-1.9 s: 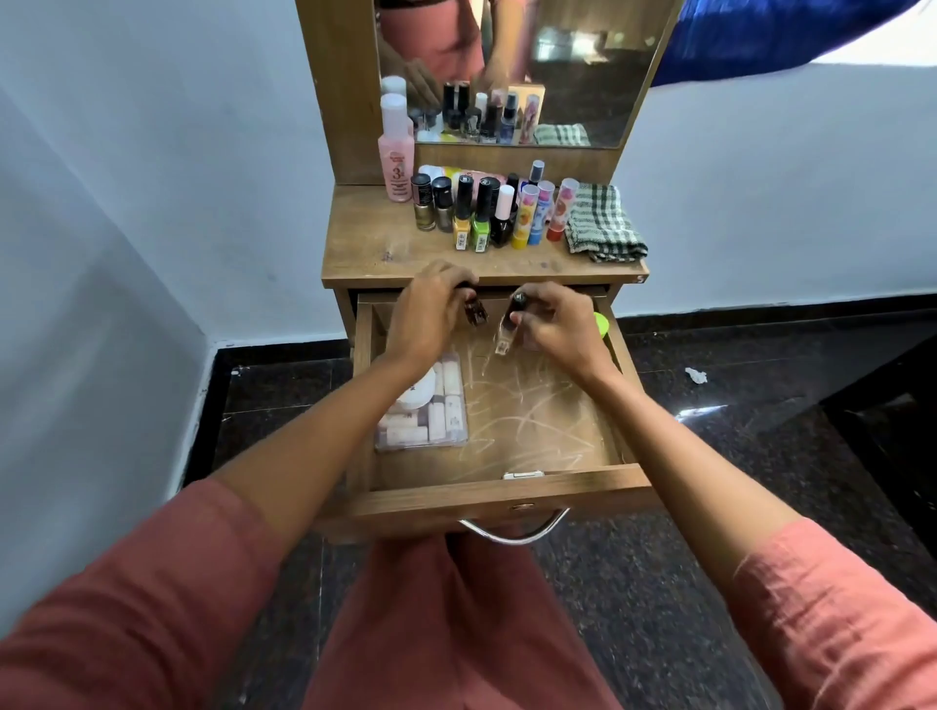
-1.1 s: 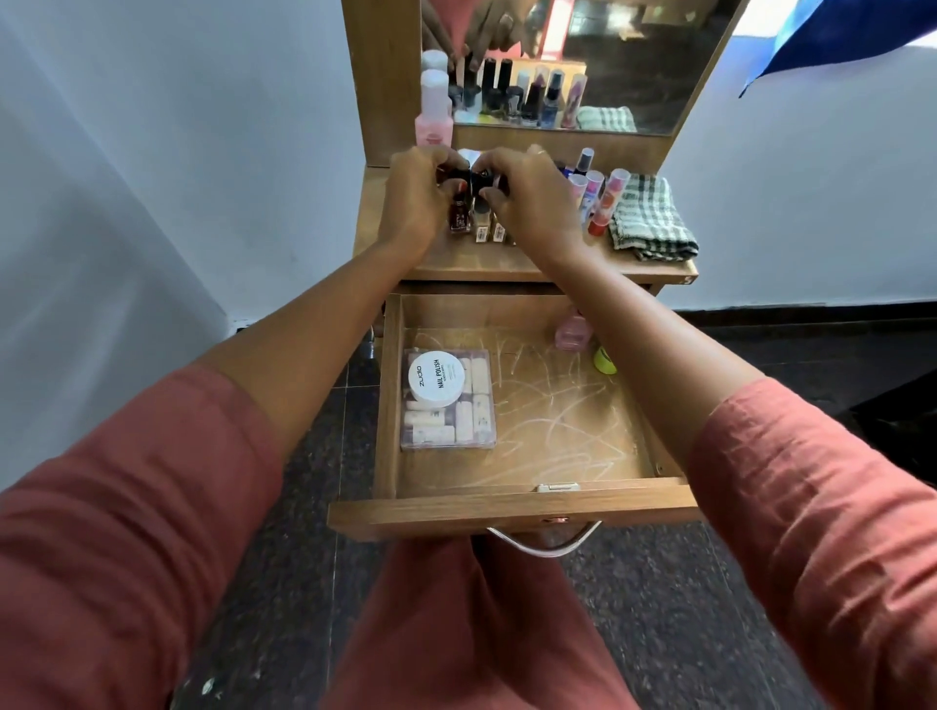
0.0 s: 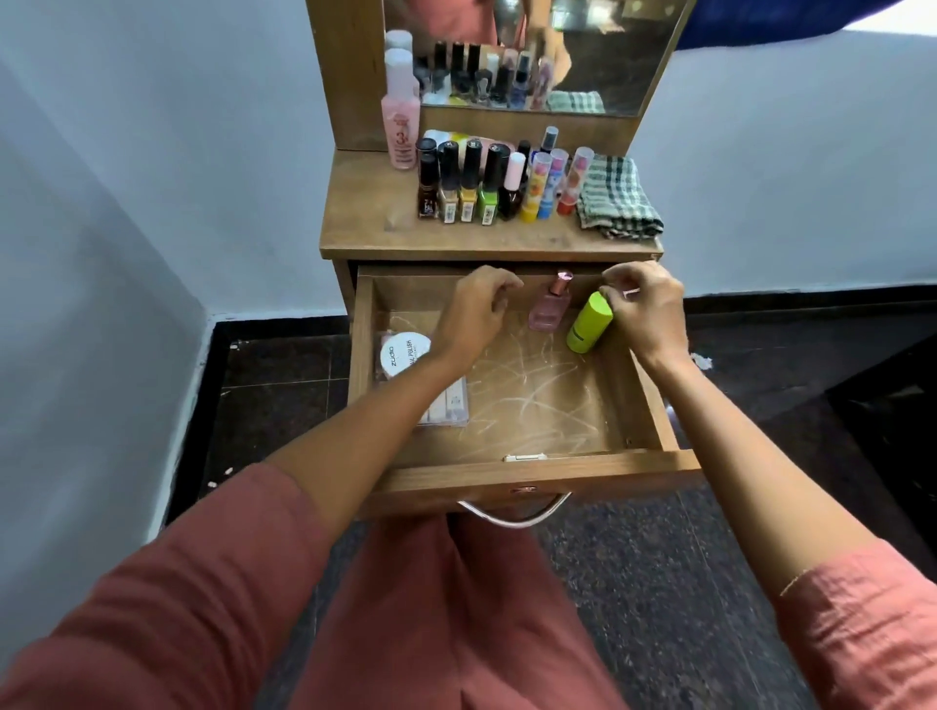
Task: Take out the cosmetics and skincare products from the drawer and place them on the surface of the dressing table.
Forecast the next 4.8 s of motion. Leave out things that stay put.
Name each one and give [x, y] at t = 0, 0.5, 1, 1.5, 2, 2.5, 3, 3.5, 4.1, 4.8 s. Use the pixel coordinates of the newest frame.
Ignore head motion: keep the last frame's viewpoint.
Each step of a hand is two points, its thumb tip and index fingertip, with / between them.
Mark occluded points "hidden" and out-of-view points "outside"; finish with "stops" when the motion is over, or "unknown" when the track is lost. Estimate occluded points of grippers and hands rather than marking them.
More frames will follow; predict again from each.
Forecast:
pink perfume bottle: [550, 305] [555, 298] [555, 311] [523, 252] [513, 199] stops
lime green bottle: [589, 322] [598, 310] [595, 318] [592, 261] [571, 203] [562, 198] stops
clear plastic box: [427, 386] [427, 386] [427, 386] [427, 386] [427, 386] [427, 386] [427, 386] [427, 386] [425, 385] [457, 388]
round white jar: [406, 356] [406, 356] [406, 356] [406, 356] [406, 356] [406, 356] [406, 356] [406, 356] [421, 364] [443, 364]
left hand: [496, 298]/[516, 281] [546, 315]/[550, 280] [553, 327]/[560, 310] [520, 248]/[521, 221] [513, 199]/[519, 177] [505, 201]/[512, 161] [485, 235]/[490, 207] [415, 318]/[418, 302] [423, 314]/[410, 332] [455, 347]/[417, 342]
right hand: [606, 289]/[603, 279] [594, 333]/[601, 287] [589, 336]/[591, 301] [577, 273]/[600, 233] [555, 209]/[585, 164] [549, 205]/[587, 164] [553, 253]/[571, 231] [466, 380]/[476, 360] [456, 427]/[461, 367] [468, 407]/[497, 395]

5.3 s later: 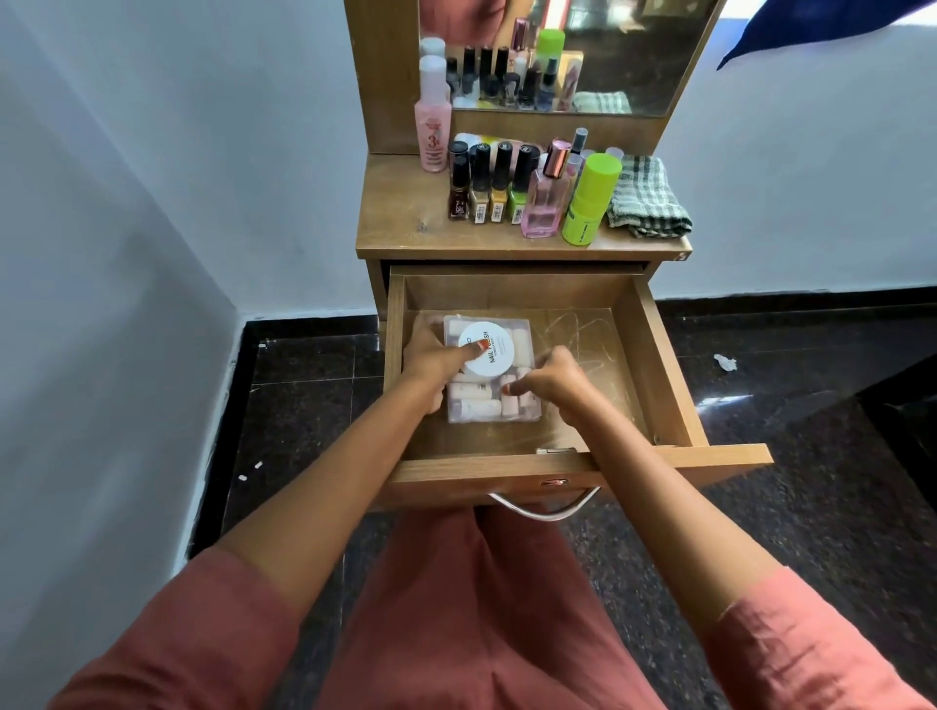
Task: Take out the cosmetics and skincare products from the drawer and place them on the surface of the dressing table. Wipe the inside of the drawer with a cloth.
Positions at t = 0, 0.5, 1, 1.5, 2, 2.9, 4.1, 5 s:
clear plastic box: [492, 372] [427, 277] [397, 229] [401, 211] stops
round white jar: [485, 350] [411, 245] [379, 198] [385, 180] stops
green and white checked cloth: [647, 198] [647, 198] [647, 198] [647, 198] [647, 198] [644, 196] [645, 330] [504, 384]
left hand: [485, 348]/[452, 321] [402, 233]/[380, 240] [362, 184]/[356, 187] [366, 167]/[364, 169] [355, 208]/[351, 184] [657, 238]/[633, 217] [632, 298]/[608, 278] [434, 330]/[440, 304]
right hand: [496, 391]/[526, 371] [450, 333]/[469, 252] [418, 257]/[428, 220] [433, 242]/[430, 218] [481, 262]/[468, 243] [676, 210]/[693, 218] [668, 326]/[665, 308] [517, 397]/[513, 361]

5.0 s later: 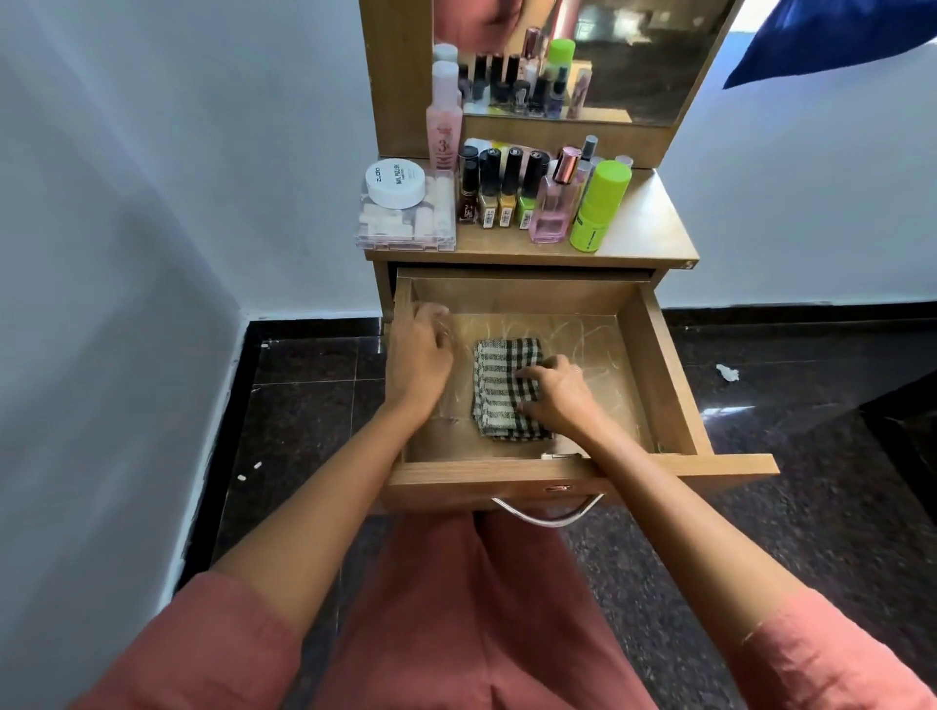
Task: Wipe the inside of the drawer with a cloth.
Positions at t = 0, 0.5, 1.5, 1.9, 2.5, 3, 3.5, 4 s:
green and white checked cloth: [509, 388] [509, 388] [523, 347] [452, 344] [450, 370] [447, 344] [593, 349] [482, 353]
left hand: [441, 332]/[447, 307] [412, 323]/[398, 289] [404, 328]/[394, 293] stops
right hand: [522, 401]/[518, 365] [483, 412]/[502, 360] [493, 343]/[506, 313] [420, 363]/[424, 310] [428, 383]/[434, 371] [426, 348]/[431, 323] [579, 346]/[586, 317] [452, 357]/[458, 321]

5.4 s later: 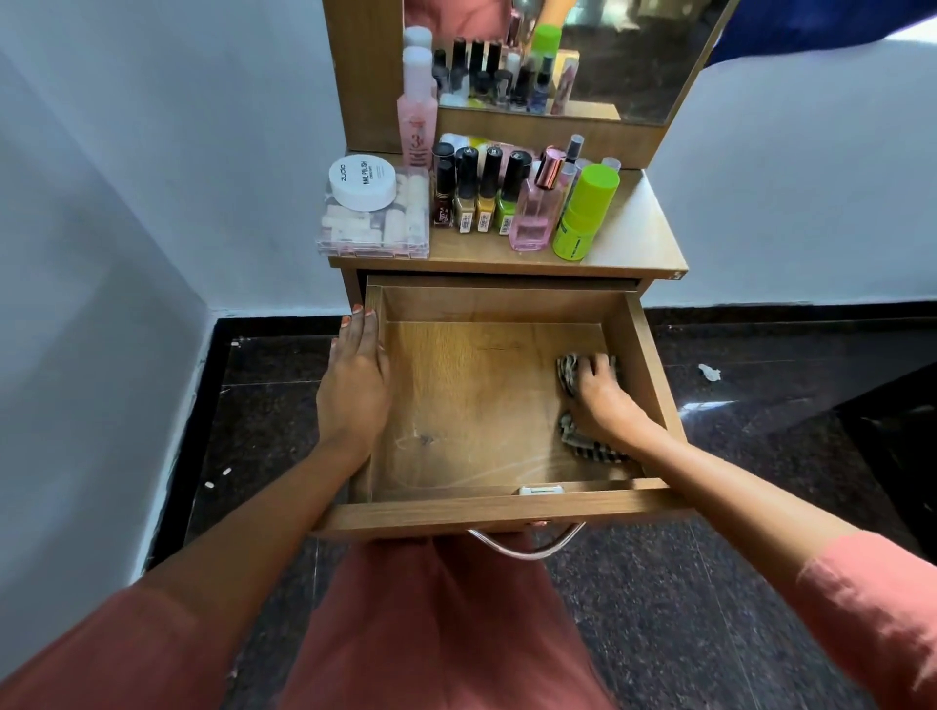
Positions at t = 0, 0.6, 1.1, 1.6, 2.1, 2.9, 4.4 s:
green and white checked cloth: [589, 407] [539, 366] [435, 397] [585, 394] [466, 382] [440, 422] [427, 448]
right hand: [590, 391]/[586, 373] [518, 367]/[523, 326] [406, 413]/[411, 359] [553, 400]/[574, 355] [425, 415]/[439, 355] [422, 448]/[395, 432] [439, 464]/[396, 481]

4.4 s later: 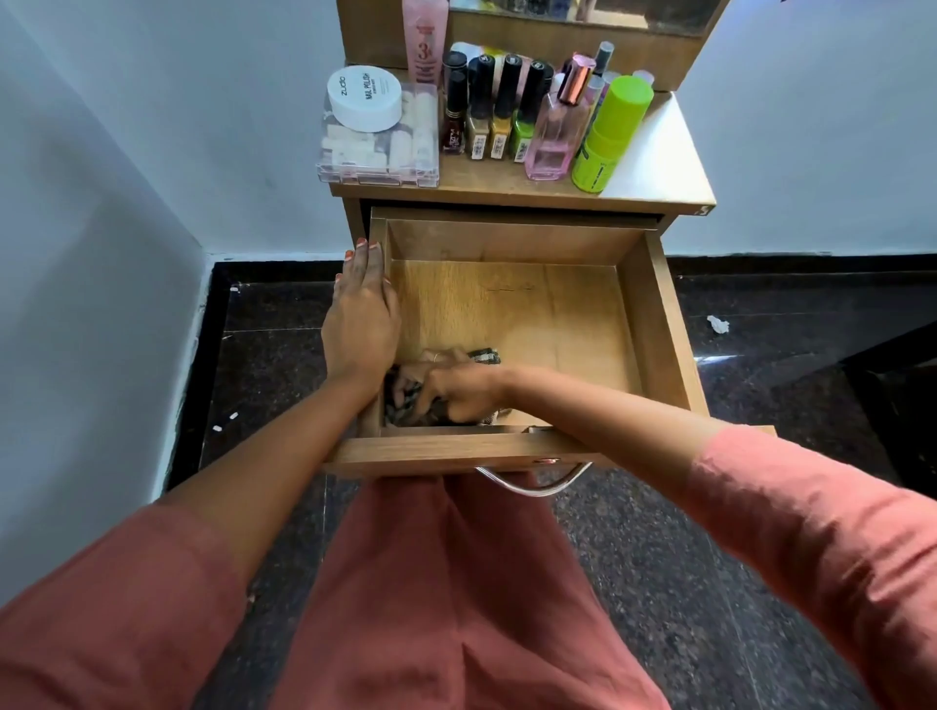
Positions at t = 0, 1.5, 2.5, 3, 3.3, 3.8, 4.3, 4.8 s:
green and white checked cloth: [436, 389] [513, 383] [538, 386] [576, 358] [567, 293] [581, 392] [575, 361] [567, 298]
right hand: [448, 405]/[405, 422] [529, 385]/[518, 354] [558, 378]/[552, 356] [586, 357]/[580, 335] [584, 278]/[574, 270] [617, 394]/[597, 371] [598, 350]/[587, 323] [595, 280]/[591, 257]

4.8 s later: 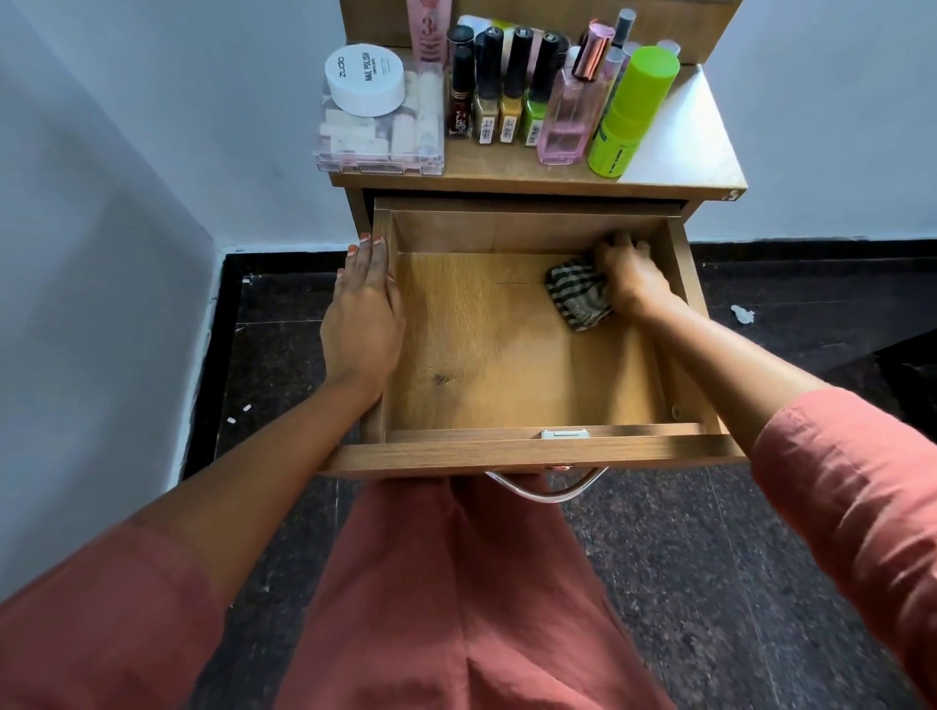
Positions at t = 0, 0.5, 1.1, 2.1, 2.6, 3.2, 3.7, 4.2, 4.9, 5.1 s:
green and white checked cloth: [581, 291] [536, 288] [568, 290] [548, 278] [427, 270] [452, 286] [468, 279] [471, 282] [608, 292] [620, 294]
right hand: [612, 272]/[607, 247] [557, 276]/[554, 261] [593, 268]/[588, 256] [588, 263]/[582, 256] [459, 262]/[456, 254] [422, 314]/[413, 273] [421, 279]/[412, 240] [419, 280]/[410, 243] [582, 283]/[579, 247] [609, 271]/[614, 257]

